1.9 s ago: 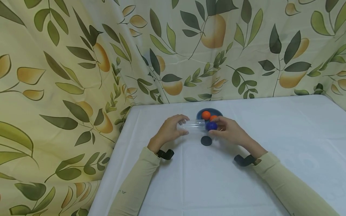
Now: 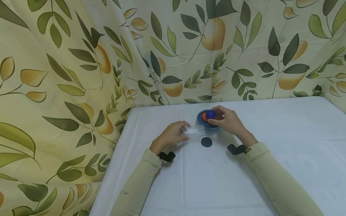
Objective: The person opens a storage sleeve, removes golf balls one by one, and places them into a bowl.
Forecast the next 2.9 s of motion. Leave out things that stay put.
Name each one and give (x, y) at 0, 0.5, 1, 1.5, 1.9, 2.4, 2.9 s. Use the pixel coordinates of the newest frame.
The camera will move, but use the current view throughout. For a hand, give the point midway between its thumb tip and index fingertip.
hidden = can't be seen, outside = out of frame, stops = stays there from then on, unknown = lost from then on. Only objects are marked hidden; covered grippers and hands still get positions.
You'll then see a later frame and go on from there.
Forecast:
clear plastic storage sleeve: (192, 131) (193, 131) (193, 131) (192, 131) (192, 131) (191, 126) (186, 124)
blue golf ball: (211, 115) (210, 119) (209, 120) (207, 123) stops
left hand: (196, 132) (195, 133) (196, 133) (196, 132) (195, 132) (195, 129) (194, 125)
right hand: (216, 116) (215, 119) (215, 121) (215, 121) (216, 120) (221, 118) (228, 119)

